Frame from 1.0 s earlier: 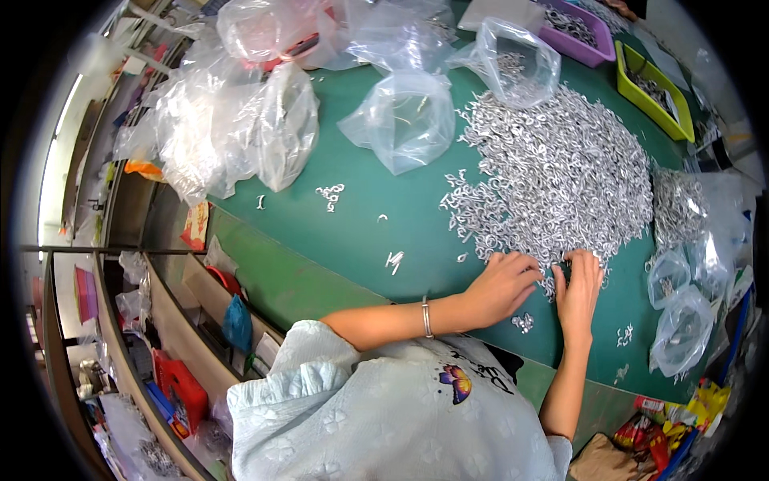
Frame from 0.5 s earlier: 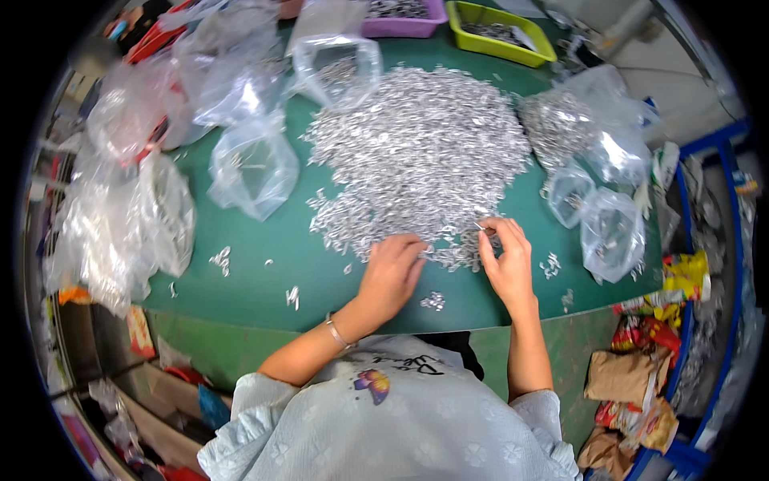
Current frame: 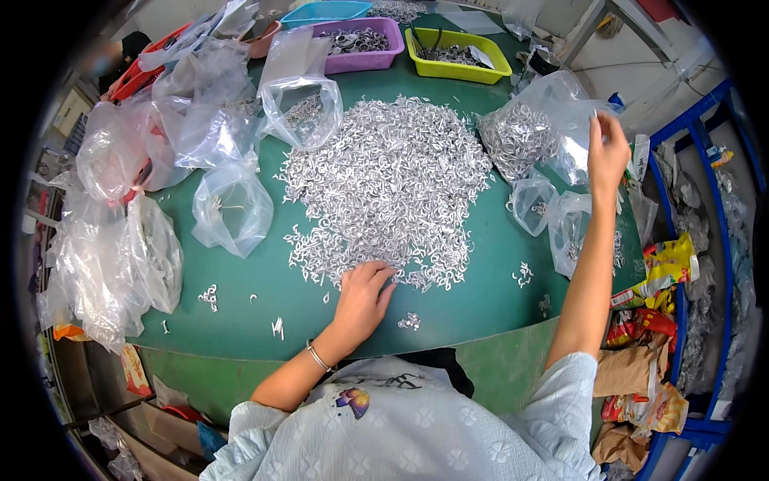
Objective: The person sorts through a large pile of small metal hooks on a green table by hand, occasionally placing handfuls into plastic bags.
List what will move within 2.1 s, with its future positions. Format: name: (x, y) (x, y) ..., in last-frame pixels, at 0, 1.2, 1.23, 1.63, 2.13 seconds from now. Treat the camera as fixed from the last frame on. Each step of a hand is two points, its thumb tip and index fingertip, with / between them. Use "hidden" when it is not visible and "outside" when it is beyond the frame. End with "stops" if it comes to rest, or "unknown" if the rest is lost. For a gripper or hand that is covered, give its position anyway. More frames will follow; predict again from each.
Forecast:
small silver metal hook: hidden hidden hidden (441, 230) (555, 100)
left hand: (391, 289)/(394, 271) (375, 250)/(378, 230) (377, 257)/(380, 239) (372, 262)/(376, 237) (356, 248)/(358, 228)
right hand: (593, 119)/(596, 113) (424, 250)/(424, 240) (424, 250)/(425, 241) (454, 227)/(456, 222) (560, 109)/(561, 101)

